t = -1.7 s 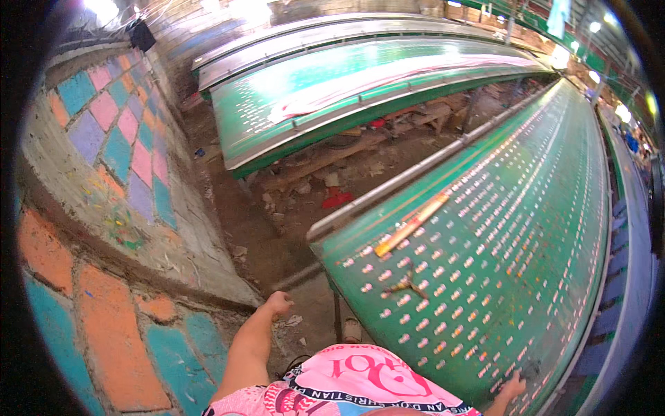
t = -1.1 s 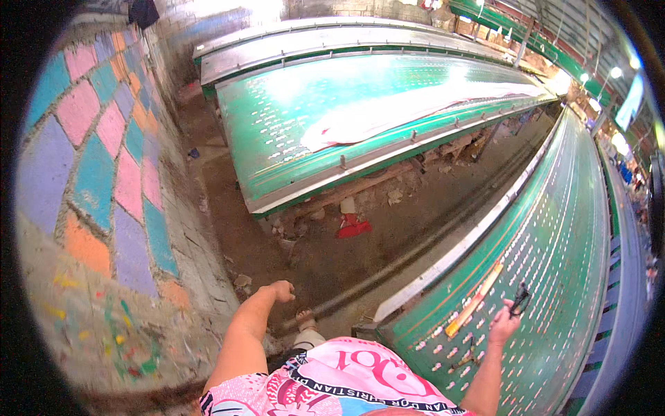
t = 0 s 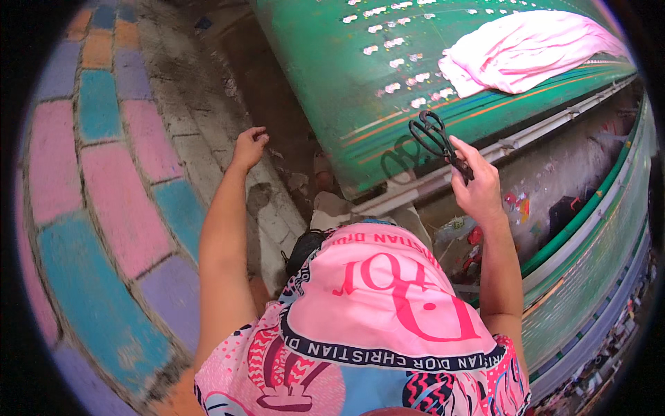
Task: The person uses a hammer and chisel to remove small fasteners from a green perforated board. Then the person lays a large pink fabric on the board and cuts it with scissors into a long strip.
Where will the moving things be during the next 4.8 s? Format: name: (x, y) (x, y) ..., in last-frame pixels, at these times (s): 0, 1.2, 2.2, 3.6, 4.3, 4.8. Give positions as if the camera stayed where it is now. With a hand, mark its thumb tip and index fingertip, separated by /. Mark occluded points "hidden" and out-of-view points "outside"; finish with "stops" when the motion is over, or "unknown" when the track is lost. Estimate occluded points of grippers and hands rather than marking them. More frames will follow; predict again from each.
black scissors: (445, 148) (346, 24) hidden (325, 9) stops
large pink fabric: (530, 47) (530, 47) (546, 29) (526, 20) (567, 11) (568, 31)
left hand: (266, 137)/(263, 129) outside (496, 5)/(509, 17) outside unknown
right hand: (458, 167)/(454, 136) (346, 61)/(349, 44) (491, 44)/(495, 50) (520, 106)/(525, 100) (641, 172)/(638, 169) (598, 169)/(595, 166)

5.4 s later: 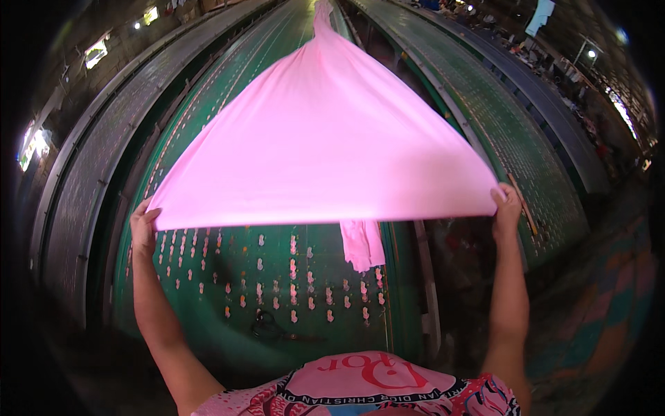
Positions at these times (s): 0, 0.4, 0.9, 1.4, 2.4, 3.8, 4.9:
black scissors: (279, 333) (279, 333) (279, 333) (279, 333) (279, 333) (407, 332) (448, 219)
large pink fabric: (324, 146) (314, 172) (314, 177) (326, 170) (304, 178) (327, 163) (327, 163)
left hand: (157, 209)/(159, 199) (174, 238)/(172, 240) (170, 234)/(167, 240) (153, 223)/(151, 227) (188, 258)/(173, 248) (388, 315)/(386, 307) (416, 274)/(417, 268)
right hand: (492, 189)/(496, 184) (455, 222)/(457, 220) (453, 235)/(454, 234) (489, 227)/(485, 229) (442, 249)/(442, 237) (423, 327)/(417, 327) (451, 235)/(423, 231)

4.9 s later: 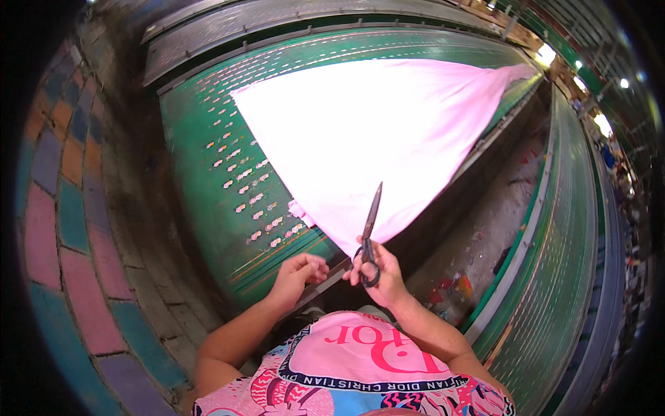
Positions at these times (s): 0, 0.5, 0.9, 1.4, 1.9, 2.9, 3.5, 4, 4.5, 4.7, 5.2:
black scissors: (369, 237) (387, 168) (420, 149) (450, 140) (455, 158) (456, 160) (451, 158) stops
large pink fabric: (369, 130) (369, 130) (385, 128) (383, 115) (403, 124) (398, 126) (398, 123) stops
left hand: (315, 264)/(323, 263) (343, 280)/(340, 279) (345, 263)/(346, 267) (416, 123)/(414, 126) (426, 160)/(421, 160) (420, 163)/(415, 165) (421, 156)/(422, 161) (413, 157)/(413, 161) stops
right hand: (365, 265)/(357, 239) (396, 180)/(374, 175) (431, 162)/(410, 157) (449, 162)/(443, 146) (458, 167)/(449, 167) (461, 161)/(455, 172) (456, 157)/(449, 169) (453, 154)/(449, 167) (452, 153)/(449, 168) (455, 153)/(452, 167) (450, 155)/(447, 170)

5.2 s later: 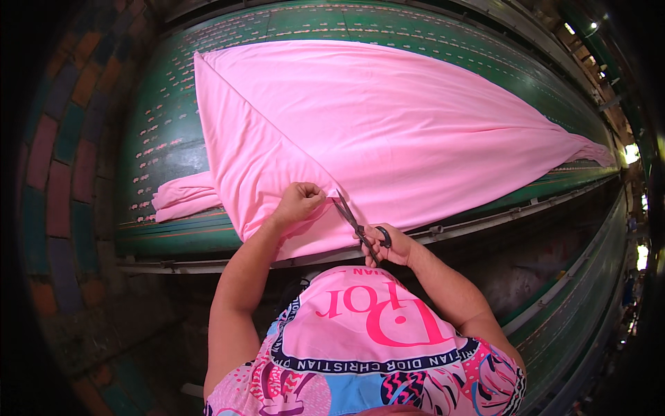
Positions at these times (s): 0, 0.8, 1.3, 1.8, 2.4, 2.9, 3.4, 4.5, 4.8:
black scissors: (359, 229) (354, 205) (355, 207) (351, 216) (338, 207) (327, 199) (320, 190) (290, 176) (283, 178)
large pink fabric: (359, 137) (375, 135) (372, 136) (374, 136) (370, 134) (363, 132) (364, 131) (351, 128) (344, 129)
left hand: (323, 194)/(322, 201) (328, 189)/(354, 204) (322, 190)/(336, 197) (324, 195)/(333, 202) (321, 202)/(328, 212) (312, 211)/(321, 223) (311, 211)/(318, 228) (290, 231)/(298, 251) (282, 237)/(288, 256)
right hand: (366, 224)/(356, 238) (374, 199)/(350, 217) (372, 196)/(350, 219) (364, 208)/(346, 225) (350, 199)/(339, 215) (338, 192)/(331, 207) (335, 178)/(323, 196) (299, 167)/(288, 185) (293, 167)/(282, 187)

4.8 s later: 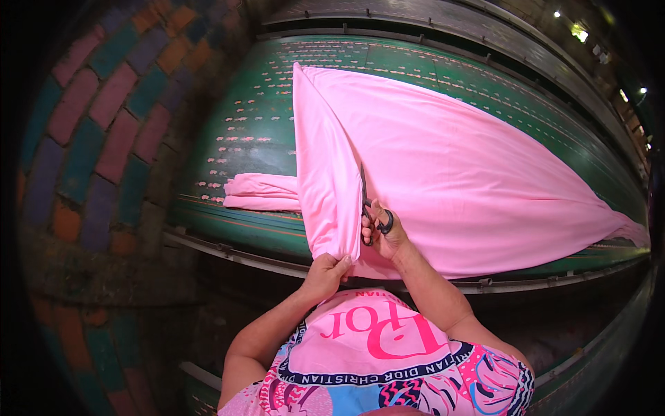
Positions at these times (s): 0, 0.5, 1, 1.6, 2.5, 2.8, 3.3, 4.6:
black scissors: (367, 204) (365, 190) (351, 189) (335, 185) (306, 186) (312, 185) (314, 180) (316, 144)
large pink fabric: (431, 175) (430, 171) (426, 169) (418, 169) (396, 161) (409, 161) (407, 160) (417, 140)
left hand: (350, 256)/(349, 275) (341, 263)/(343, 277) (330, 275)/(334, 282) (298, 286)/(304, 289) (291, 209)/(283, 180) (305, 186)/(302, 173) (298, 193)/(302, 176) (294, 179)/(297, 161)
right hand: (380, 196)/(363, 211) (377, 184)/(360, 201) (359, 180)/(345, 194) (344, 175)/(329, 190) (316, 175)/(306, 190) (322, 176)/(308, 189) (324, 172)/(312, 186) (324, 136)/(311, 151)

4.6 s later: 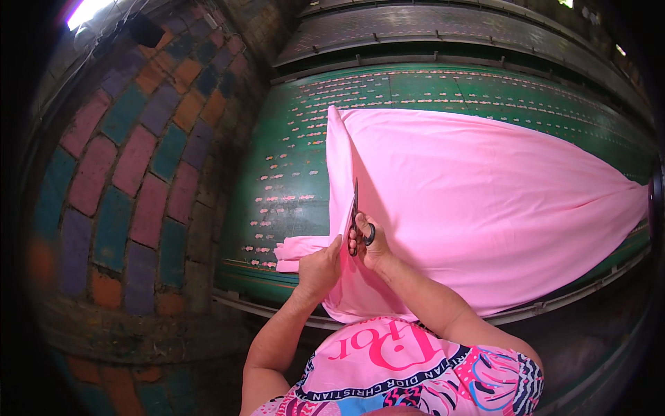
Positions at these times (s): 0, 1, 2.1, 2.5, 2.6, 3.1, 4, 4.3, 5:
black scissors: (356, 216) (363, 198) (408, 247) (424, 242) (426, 245) (434, 257) (430, 262) (443, 246) (446, 259)
large pink fabric: (452, 208) (458, 197) (478, 208) (489, 208) (490, 208) (494, 215) (498, 225) (510, 217) (510, 210)
left hand: (339, 253)/(341, 236) (334, 259)/(337, 240) (352, 296)/(360, 273) (410, 244)/(415, 215) (413, 240)/(420, 217) (417, 256)/(432, 241) (410, 269)/(424, 258) (413, 258)/(426, 247) (406, 267)/(414, 258)
right hand: (363, 210)/(352, 221) (372, 191)/(360, 205) (414, 243)/(405, 254) (430, 243)/(417, 249) (436, 246)/(419, 251) (448, 264)/(424, 253) (451, 257)/(427, 257) (461, 241)/(438, 242) (458, 253)/(440, 260)

